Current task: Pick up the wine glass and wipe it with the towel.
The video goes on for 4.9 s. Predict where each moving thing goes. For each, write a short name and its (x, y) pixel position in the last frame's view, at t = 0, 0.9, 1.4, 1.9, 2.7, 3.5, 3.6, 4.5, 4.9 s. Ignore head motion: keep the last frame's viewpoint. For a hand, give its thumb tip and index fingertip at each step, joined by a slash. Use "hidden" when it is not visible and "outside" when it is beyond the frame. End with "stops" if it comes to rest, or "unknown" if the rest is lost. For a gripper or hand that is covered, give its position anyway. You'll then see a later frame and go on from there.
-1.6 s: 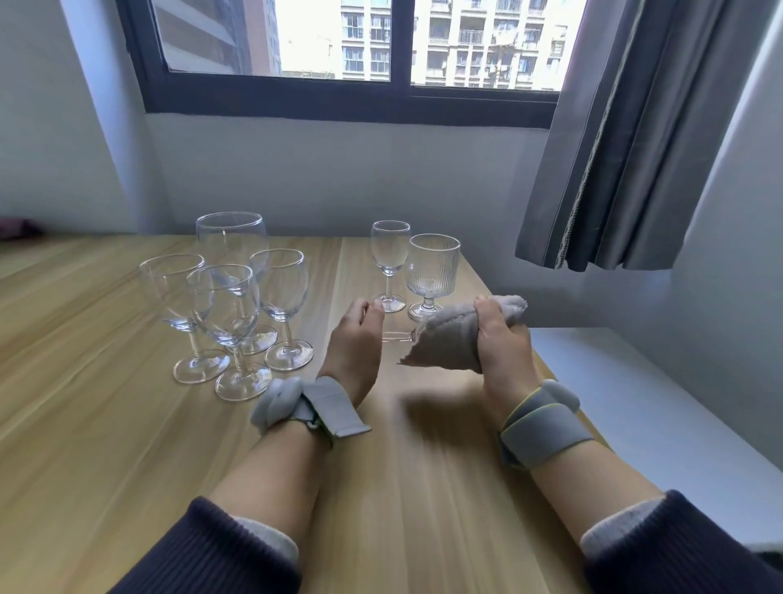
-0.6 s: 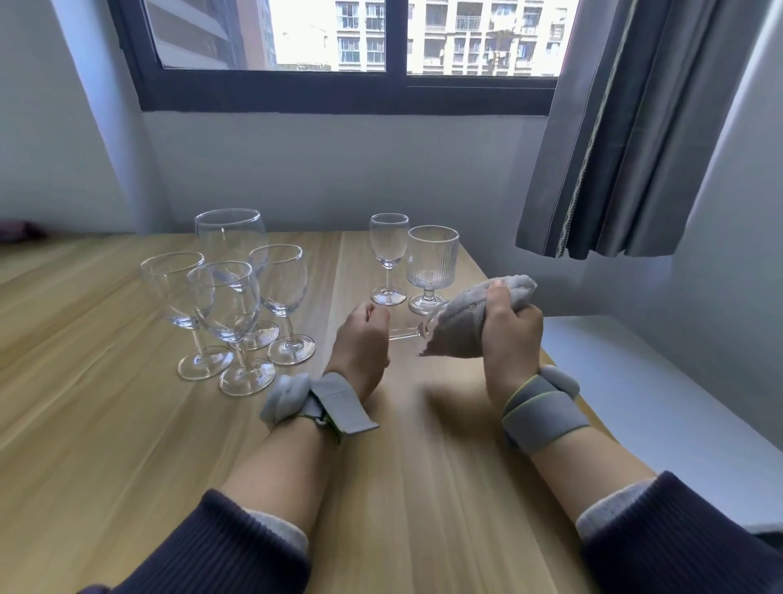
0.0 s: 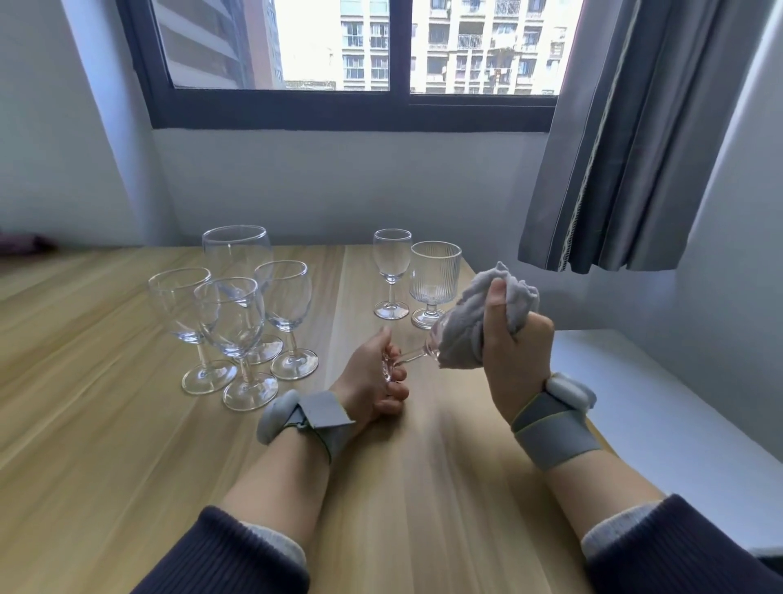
clear stemmed wine glass: (444, 342) (436, 345) (436, 338) (412, 312) (414, 318) (421, 340) (423, 344) (433, 360) (431, 349)
grey and purple towel: (481, 316) (484, 319) (482, 333) (491, 319) (455, 337) (455, 379) (455, 384) (459, 396) (465, 385)
left hand: (389, 326)/(392, 355) (381, 335)/(381, 355) (383, 301)/(381, 332) (345, 303)/(355, 330) (351, 312)/(363, 340) (365, 303)/(368, 332) (370, 307)/(374, 337) (384, 319)/(380, 347) (377, 313)/(378, 341)
right hand: (495, 281)/(482, 337) (489, 280)/(477, 338) (502, 298)/(493, 311) (515, 286)/(515, 301) (484, 311)/(460, 289) unknown

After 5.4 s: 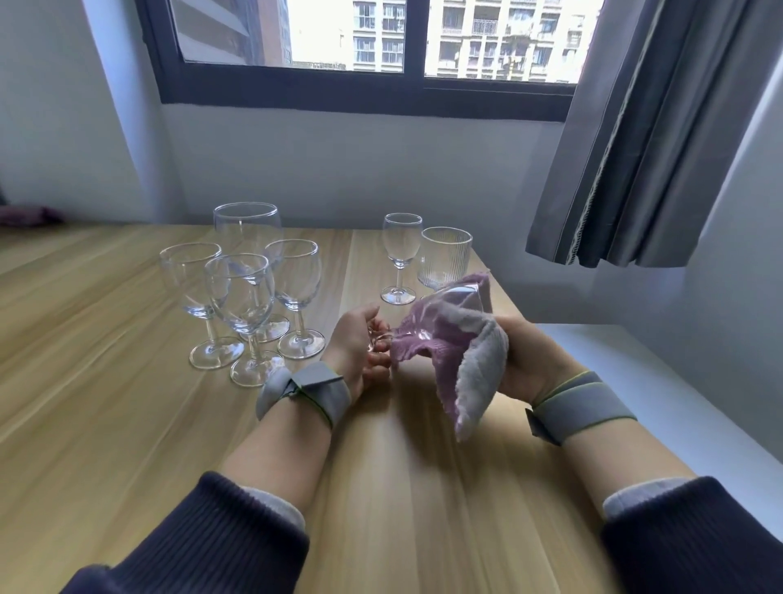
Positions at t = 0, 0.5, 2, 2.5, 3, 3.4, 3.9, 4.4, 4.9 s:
clear stemmed wine glass: (428, 321) (443, 338) (436, 332) (434, 327) (426, 331) (422, 327) (424, 318) (420, 320) (420, 331)
grey and purple towel: (461, 349) (473, 363) hidden (457, 346) (460, 352) (466, 338) (469, 340) (458, 357) (462, 334)
left hand: (379, 305)/(385, 328) (392, 311)/(387, 331) (388, 309)/(384, 333) (386, 310)/(387, 330) (374, 300)/(374, 322) (370, 305)/(370, 325) (367, 291)/(367, 313) (363, 269)/(368, 301) (370, 322)/(364, 342)

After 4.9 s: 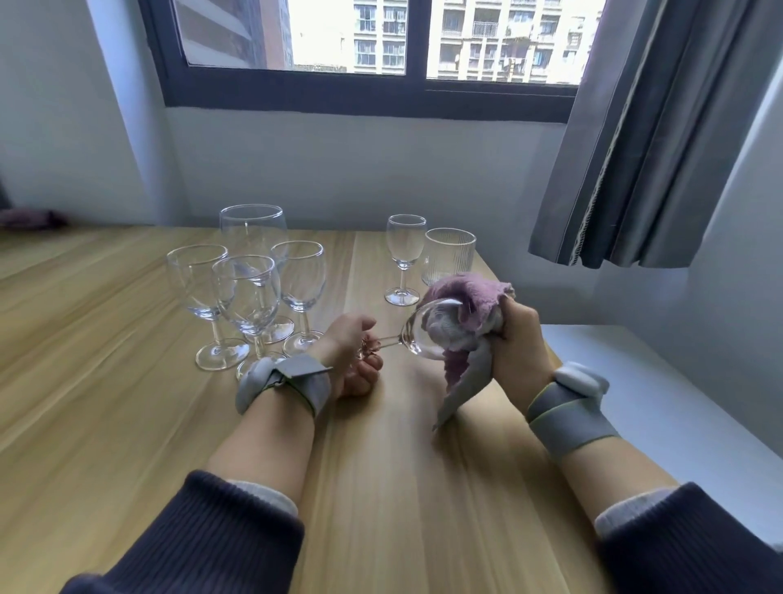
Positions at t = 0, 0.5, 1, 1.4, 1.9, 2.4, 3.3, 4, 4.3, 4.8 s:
clear stemmed wine glass: (425, 332) (426, 327) (434, 316) (424, 322) (426, 325) (421, 323) (422, 324) (430, 324) (433, 318) (419, 306)
grey and purple towel: (467, 336) (470, 342) (471, 343) (466, 342) (470, 345) (461, 352) (461, 363) (475, 346) (473, 357) (444, 298)
left hand: (375, 324)/(369, 343) (384, 307)/(398, 332) (390, 287)/(397, 297) (368, 293)/(372, 313) (379, 296)/(394, 307) (362, 291)/(366, 317) (366, 277)/(380, 301) (381, 299)/(391, 305) (387, 286)/(387, 294) (380, 320)/(380, 331)
right hand: (464, 315)/(467, 312) (479, 320)/(471, 308) (483, 310)/(470, 317) (469, 322)/(463, 312) (473, 318)/(469, 310) (469, 324)/(467, 321) (470, 321)/(467, 327) (478, 318)/(474, 315) (474, 315)/(464, 329) (456, 285)/(439, 275)

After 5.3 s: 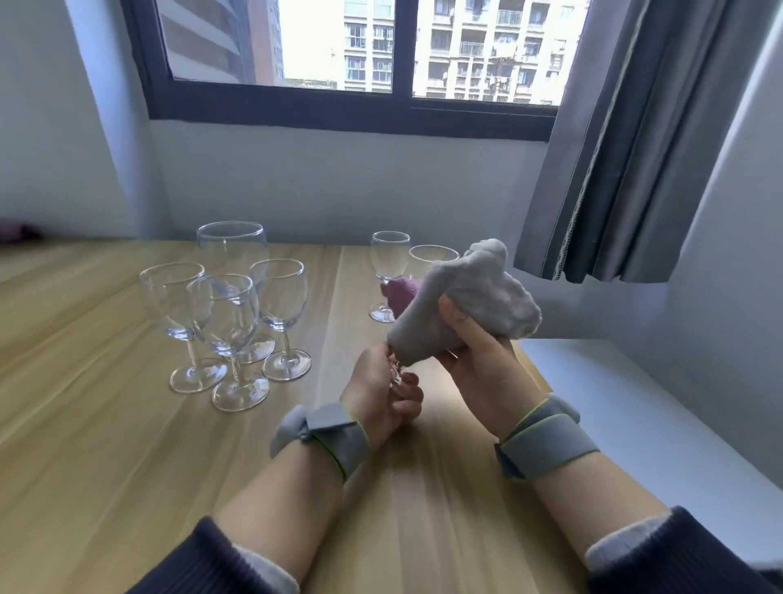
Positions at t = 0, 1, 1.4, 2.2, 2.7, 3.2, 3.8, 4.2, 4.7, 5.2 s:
clear stemmed wine glass: (434, 328) (414, 327) (423, 318) (417, 328) (428, 334) (428, 328) (431, 329) (434, 336) (414, 326) (415, 324)
grey and purple towel: (462, 301) (427, 304) (446, 302) (435, 305) (456, 325) (456, 313) (459, 311) (465, 333) (433, 299) (429, 300)
left hand: (395, 353)/(409, 358) (388, 341)/(394, 348) (374, 330)/(382, 330) (379, 358)/(378, 363) (377, 324)/(375, 334) (373, 333)/(377, 348) (384, 347)/(394, 356) (388, 324)/(382, 326) (382, 358)/(380, 363) (395, 345)/(399, 354)
right hand: (445, 303)/(439, 286) (387, 299)/(384, 303) (420, 287)/(425, 284) (431, 290)/(414, 283) (446, 290)/(448, 311) (438, 281)/(446, 288) (427, 288)/(439, 292) (446, 290)/(453, 315) (410, 295)/(398, 280) (385, 306)/(389, 306)

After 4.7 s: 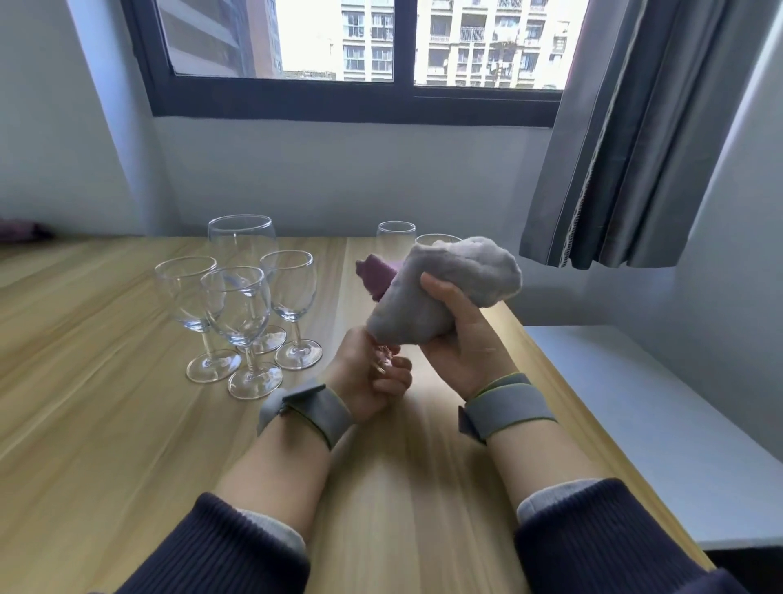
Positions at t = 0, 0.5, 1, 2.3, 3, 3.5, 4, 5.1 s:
clear stemmed wine glass: (422, 314) (422, 311) (431, 310) (431, 311) (437, 320) (428, 310) (449, 318) (445, 322)
grey and purple towel: (440, 285) (436, 287) (453, 287) (450, 290) (461, 306) (445, 285) (478, 305) (476, 302)
left hand: (391, 346)/(390, 350) (404, 333)/(408, 341) (378, 317)/(392, 322) (383, 343)/(388, 346) (383, 322)/(386, 332) (400, 347)/(401, 351) (419, 311)/(411, 330) (391, 308)/(393, 314)
right hand: (418, 282)/(405, 268) (393, 294)/(397, 294) (427, 275)/(426, 270) (430, 270)/(419, 268) (437, 279)/(430, 286) (426, 274)/(413, 262) (457, 276)/(459, 285) (440, 281)/(450, 283)

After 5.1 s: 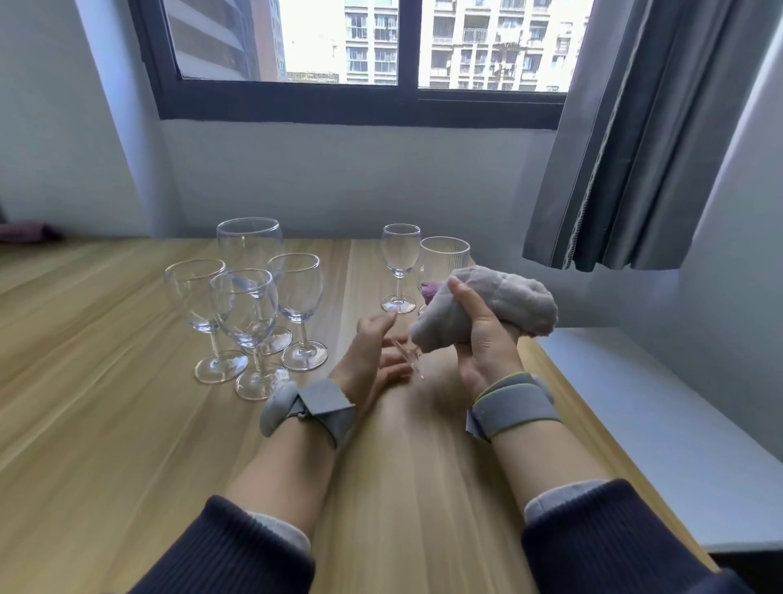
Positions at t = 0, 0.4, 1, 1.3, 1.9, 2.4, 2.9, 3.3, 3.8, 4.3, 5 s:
clear stemmed wine glass: (450, 325) (433, 320) (421, 304) (404, 309) (379, 305) (383, 310) (398, 314) (387, 313) (386, 296) (407, 312) (398, 310)
grey and purple towel: (481, 305) (450, 295) (428, 316) (425, 328) (411, 306) (403, 358) (408, 352) (399, 350) (420, 310) (443, 313) (433, 322)
left hand: (396, 310)/(399, 316) (360, 290)/(371, 279) (394, 273)/(383, 258) (426, 303)/(396, 269) (407, 281)/(358, 262) (406, 284)/(362, 267) (422, 294)/(379, 276) (399, 278)/(360, 284) (387, 272)/(345, 273) (398, 262)/(376, 297) (390, 285)/(344, 289)
right hand: (445, 284)/(455, 286) (404, 295)/(435, 291) (400, 311)/(422, 320) (404, 321)/(417, 328) (405, 340)/(406, 304) (413, 316)/(415, 293) (391, 345)/(409, 310) (411, 311)/(420, 255) (389, 324)/(371, 344) (414, 287)/(388, 296) (441, 308)/(485, 327)

